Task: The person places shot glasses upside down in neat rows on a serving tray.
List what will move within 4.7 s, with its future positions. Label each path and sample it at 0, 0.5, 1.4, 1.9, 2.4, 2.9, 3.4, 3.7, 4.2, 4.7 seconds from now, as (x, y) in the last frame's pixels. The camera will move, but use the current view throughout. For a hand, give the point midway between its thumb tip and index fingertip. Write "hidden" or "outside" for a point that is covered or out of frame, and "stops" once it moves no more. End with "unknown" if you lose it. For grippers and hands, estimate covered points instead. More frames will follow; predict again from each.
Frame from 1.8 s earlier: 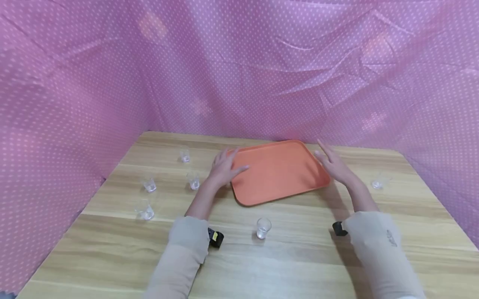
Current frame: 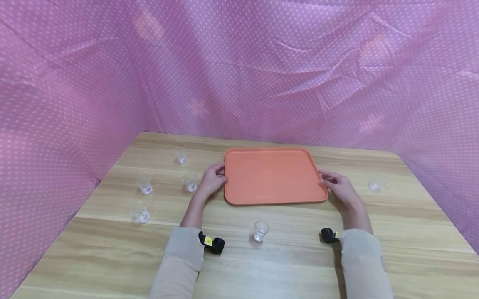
right hand: (315, 176) (317, 184) (318, 179) (385, 163) (384, 175) (376, 179) (372, 180) (371, 183) (369, 184) (365, 181)

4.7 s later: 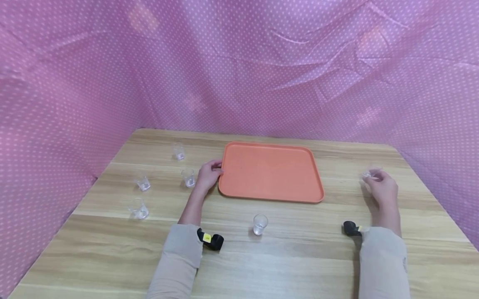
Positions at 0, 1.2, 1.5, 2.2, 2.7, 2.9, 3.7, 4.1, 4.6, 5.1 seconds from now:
clear shot glass: (371, 172) (333, 156) (326, 156) (317, 157) (312, 159) stops
right hand: (363, 174) (324, 158) (320, 157) (315, 154) (311, 151) (309, 151) (306, 155) (317, 152) (319, 168) (314, 172)

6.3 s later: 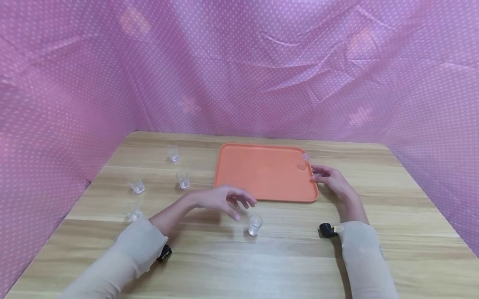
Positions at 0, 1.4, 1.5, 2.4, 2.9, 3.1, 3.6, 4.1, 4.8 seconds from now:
clear shot glass: (254, 225) (254, 225) (254, 224) (258, 202) (268, 180) (273, 175) (283, 160) (288, 159) (290, 162)
left hand: (244, 211) (251, 231) (251, 231) (254, 208) (262, 187) (265, 179) (276, 164) (284, 153) (291, 155)

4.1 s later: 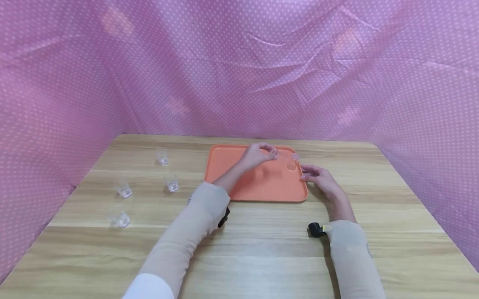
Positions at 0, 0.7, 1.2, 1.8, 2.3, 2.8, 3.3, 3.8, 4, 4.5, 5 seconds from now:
left hand: (273, 153) (280, 155) (282, 155) (283, 154) (268, 150) (224, 150) (179, 152) (165, 165) (167, 170) (174, 177) (172, 184)

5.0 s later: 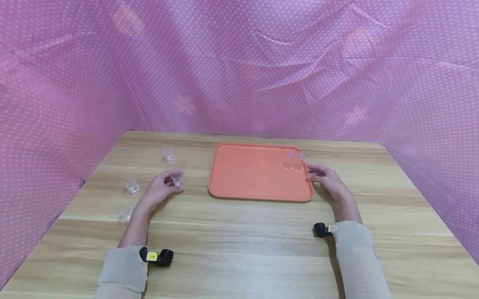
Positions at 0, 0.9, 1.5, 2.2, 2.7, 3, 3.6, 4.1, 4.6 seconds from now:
clear shot glass: (178, 179) (184, 177) (201, 162) (225, 152) (241, 148) (249, 146) (261, 147) (264, 151) (274, 156)
left hand: (179, 181) (185, 179) (202, 163) (225, 154) (239, 150) (246, 149) (254, 147) (262, 141) (276, 146)

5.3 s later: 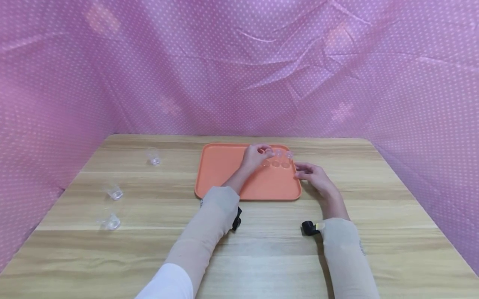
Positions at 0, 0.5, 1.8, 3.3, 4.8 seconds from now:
clear shot glass: (110, 222) (110, 222) hidden (108, 218) (128, 201)
left hand: (270, 151) (269, 151) (186, 134) (106, 216) (126, 203)

